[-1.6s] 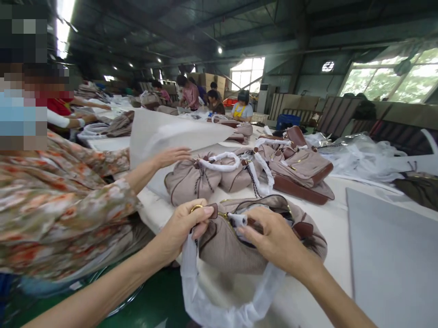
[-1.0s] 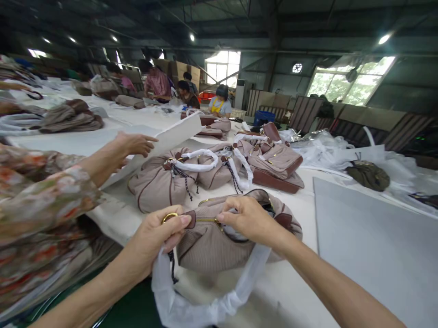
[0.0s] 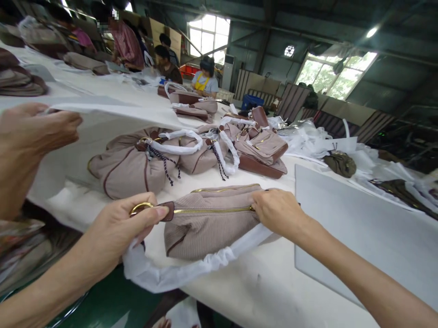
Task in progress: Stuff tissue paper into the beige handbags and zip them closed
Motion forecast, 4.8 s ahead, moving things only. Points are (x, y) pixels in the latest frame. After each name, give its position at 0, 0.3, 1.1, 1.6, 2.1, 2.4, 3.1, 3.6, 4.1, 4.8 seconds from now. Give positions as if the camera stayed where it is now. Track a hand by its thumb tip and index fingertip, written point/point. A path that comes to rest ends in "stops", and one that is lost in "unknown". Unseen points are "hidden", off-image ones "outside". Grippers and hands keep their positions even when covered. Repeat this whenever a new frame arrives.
beige handbag with white-wrapped handle: (216, 223) (216, 216) (238, 211) (238, 211) (244, 213) (250, 212) (249, 223) (246, 228) (245, 224) (247, 230)
left hand: (170, 208)/(146, 227) (170, 195)/(160, 199) (229, 193)/(238, 189) (216, 227)/(222, 218) (300, 133)/(318, 126) (281, 163)/(295, 149) (259, 211)/(254, 203) (255, 209)/(254, 204) stops
right hand: (255, 206)/(257, 211) (258, 203)/(254, 201) (258, 200)/(256, 194) (264, 206)/(255, 212) (263, 209)/(260, 204) (275, 209)/(269, 203) (305, 200)/(302, 199) (270, 209)/(262, 210) (270, 203)/(259, 203) (281, 214)/(264, 220)

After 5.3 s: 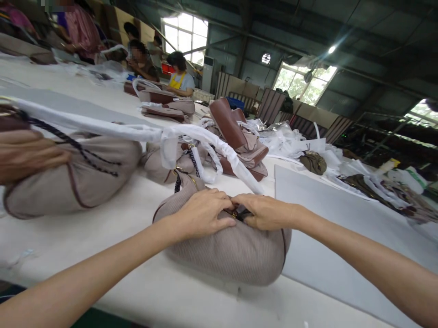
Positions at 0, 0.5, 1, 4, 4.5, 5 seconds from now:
beige handbag with white-wrapped handle: (224, 241) (224, 245) (224, 242) (240, 251) (237, 250) (234, 243)
left hand: (233, 222)/(231, 213) (234, 223)/(231, 215) (236, 224)/(235, 214) (236, 199)/(238, 190) (223, 240)/(223, 218) (200, 240)/(205, 219)
right hand: (248, 216)/(233, 210) (238, 217)/(238, 217) (277, 219)/(279, 224) (276, 218)/(269, 205) (267, 240)/(263, 221) (257, 285)/(267, 249)

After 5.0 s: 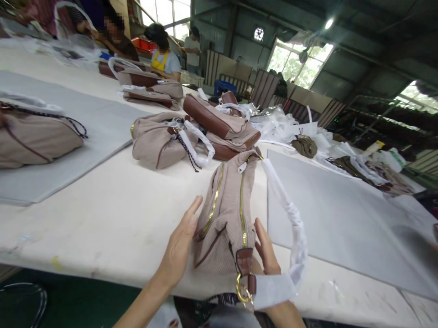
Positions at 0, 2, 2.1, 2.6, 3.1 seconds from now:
beige handbag with white-wrapped handle: (228, 219) (210, 232) (210, 230) (216, 235) (213, 238)
right hand: (249, 251)/(257, 222) (253, 189)/(252, 192) (259, 191)/(257, 191) (236, 259)/(230, 216) (264, 203)/(257, 207)

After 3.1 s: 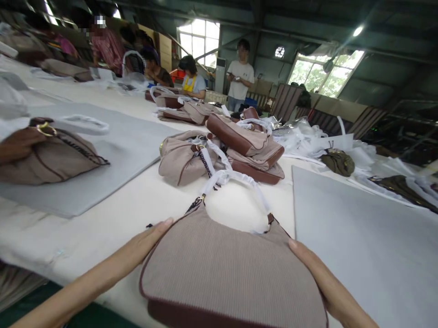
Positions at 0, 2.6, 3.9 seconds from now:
beige handbag with white-wrapped handle: (231, 273) (228, 229) (222, 226)
left hand: (174, 218)/(178, 229) (212, 203)/(201, 205) (240, 269)/(228, 265)
right hand: (295, 238)/(284, 238) (309, 286)/(308, 270) (376, 140)/(347, 137)

